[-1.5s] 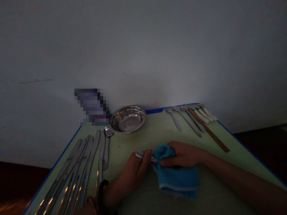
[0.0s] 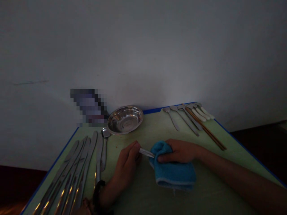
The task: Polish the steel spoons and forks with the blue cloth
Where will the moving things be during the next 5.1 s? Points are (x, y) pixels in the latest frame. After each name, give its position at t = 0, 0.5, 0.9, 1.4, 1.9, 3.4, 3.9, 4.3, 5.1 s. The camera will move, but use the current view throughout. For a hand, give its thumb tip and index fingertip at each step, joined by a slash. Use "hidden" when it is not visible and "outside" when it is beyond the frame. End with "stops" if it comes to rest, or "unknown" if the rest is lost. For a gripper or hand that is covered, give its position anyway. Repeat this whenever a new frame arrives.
blue cloth: (173, 170) (173, 170) (173, 170) (173, 171) (173, 171) (163, 137) (166, 133) (166, 131) (165, 135)
large round steel spoon: (152, 155) (152, 155) (152, 155) (152, 156) (152, 156) (163, 139) (157, 154) (160, 152) (161, 157)
left hand: (140, 143)/(138, 156) (143, 145)/(143, 161) (143, 145)/(144, 160) (145, 146)/(144, 160) (146, 147)/(145, 160) (157, 161)/(156, 167) (155, 162)/(150, 173) (158, 166)/(152, 174) (158, 172)/(154, 175)
right hand: (159, 164)/(163, 164) (160, 164)/(163, 165) (160, 164)/(164, 164) (160, 163)/(163, 164) (159, 163)/(164, 163) (166, 127)/(163, 128) (169, 122)/(168, 120) (169, 121)/(166, 120) (168, 124)/(163, 124)

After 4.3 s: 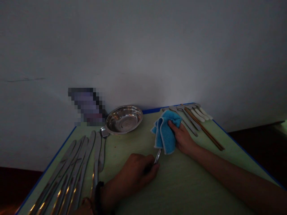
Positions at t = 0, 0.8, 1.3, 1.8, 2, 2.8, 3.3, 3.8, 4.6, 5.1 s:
large round steel spoon: (159, 152) (160, 157) (160, 159) (160, 159) (160, 159) (156, 149) (157, 149) (160, 151) (153, 151) (154, 151)
left hand: (157, 166)/(151, 174) (157, 172)/(153, 175) (157, 173)/(154, 176) (158, 173)/(153, 176) (158, 173)/(153, 177) (151, 165)/(156, 164) (150, 167)/(153, 169) (155, 171)/(157, 168) (146, 164)/(148, 169) (153, 160)/(151, 168)

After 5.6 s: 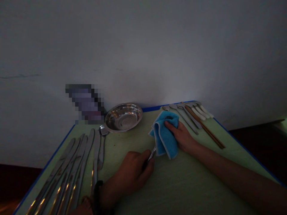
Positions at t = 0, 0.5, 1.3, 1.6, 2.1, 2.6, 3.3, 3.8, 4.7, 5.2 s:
blue cloth: (164, 134) (164, 134) (165, 133) (165, 133) (163, 139) (166, 127) (169, 165) (191, 170) (182, 175) (219, 187)
large round steel spoon: (154, 152) (154, 152) (153, 154) (153, 154) (143, 134) (156, 146) (145, 150) (164, 154) (163, 152) (173, 155)
left hand: (154, 161)/(152, 167) (154, 162)/(152, 168) (154, 162)/(151, 169) (154, 162)/(151, 169) (127, 135)/(131, 153) (154, 155)/(153, 166) (142, 142)/(144, 153) (149, 149)/(153, 155) stops
right hand: (167, 123)/(163, 122) (166, 123)/(163, 122) (169, 120)/(164, 119) (168, 121)/(164, 121) (163, 128)/(161, 126) (173, 117)/(167, 119) (157, 157)/(159, 154) (177, 163)/(173, 156) (164, 159)/(174, 164) (195, 166)/(204, 166)

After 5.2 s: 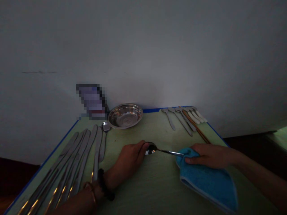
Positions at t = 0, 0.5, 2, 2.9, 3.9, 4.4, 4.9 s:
blue cloth: (206, 179) (172, 176) (160, 128) (158, 128) (155, 133) (156, 136) (156, 127)
large round steel spoon: (168, 152) (154, 153) (156, 145) (152, 148) (148, 147) (146, 147) (150, 144)
left hand: (148, 145)/(148, 151) (147, 147)/(148, 153) (155, 154)/(149, 156) (151, 154)/(150, 161) (149, 149)/(153, 149) (150, 150)/(153, 152) (151, 150)/(152, 156)
right hand: (187, 161)/(195, 163) (156, 157)/(171, 162) (166, 118)/(162, 121) (165, 118)/(162, 118) (160, 121)/(156, 122) (159, 122)/(156, 123) (169, 118)/(161, 116)

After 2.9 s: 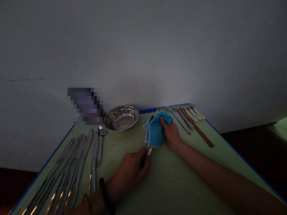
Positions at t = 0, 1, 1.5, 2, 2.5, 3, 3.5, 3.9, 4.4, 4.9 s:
blue cloth: (156, 129) (153, 135) (154, 138) (154, 129) (154, 134) (153, 133) (154, 139) (156, 140) (152, 134) (154, 138)
large round steel spoon: (150, 150) (146, 150) (143, 149) (147, 146) (144, 152) (147, 149) (141, 145) (144, 143) (140, 148) (143, 146)
left hand: (149, 157)/(148, 163) (146, 151)/(151, 151) (147, 153)/(151, 154) (149, 153)/(150, 158) (148, 153)/(152, 157) (148, 155)/(151, 157) (136, 144)/(140, 157) (141, 147)/(140, 162) (141, 151)/(144, 157) (139, 149)/(143, 152)
right hand: (161, 118)/(159, 119) (157, 122)/(154, 122) (156, 124)/(153, 124) (166, 118)/(159, 117) (156, 124)/(155, 120) (160, 120)/(156, 125) (155, 128)/(153, 126) (156, 130)/(155, 126) (158, 121)/(154, 122) (155, 126)/(154, 125)

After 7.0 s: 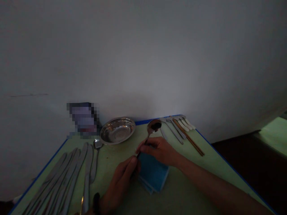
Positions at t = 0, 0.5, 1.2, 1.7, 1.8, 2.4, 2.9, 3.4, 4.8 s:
blue cloth: (153, 172) (151, 165) (150, 165) (150, 165) (150, 165) (151, 164) (152, 168) (147, 171) (151, 161)
large round steel spoon: (146, 140) (176, 117) (173, 125) (174, 126) (174, 126) (174, 126) (177, 129) stops
square-headed steel spoon: (96, 158) (96, 158) (96, 158) (96, 158) (96, 158) (96, 158) (96, 158) (96, 158) (135, 151)
left hand: (137, 158)/(138, 174) (149, 170)/(149, 181) (150, 172)/(148, 183) (151, 172)/(149, 184) (151, 172)/(149, 183) (151, 172)/(149, 183) (138, 164)/(136, 167) (94, 153)/(87, 160) (133, 150)/(136, 157)
right hand: (141, 149)/(136, 152) (173, 119)/(177, 124) (169, 124)/(172, 123) (169, 126)/(171, 125) (168, 126)/(171, 125) (169, 124)/(171, 123) (147, 144)/(151, 145) (147, 147)/(149, 147) (155, 149)/(156, 147)

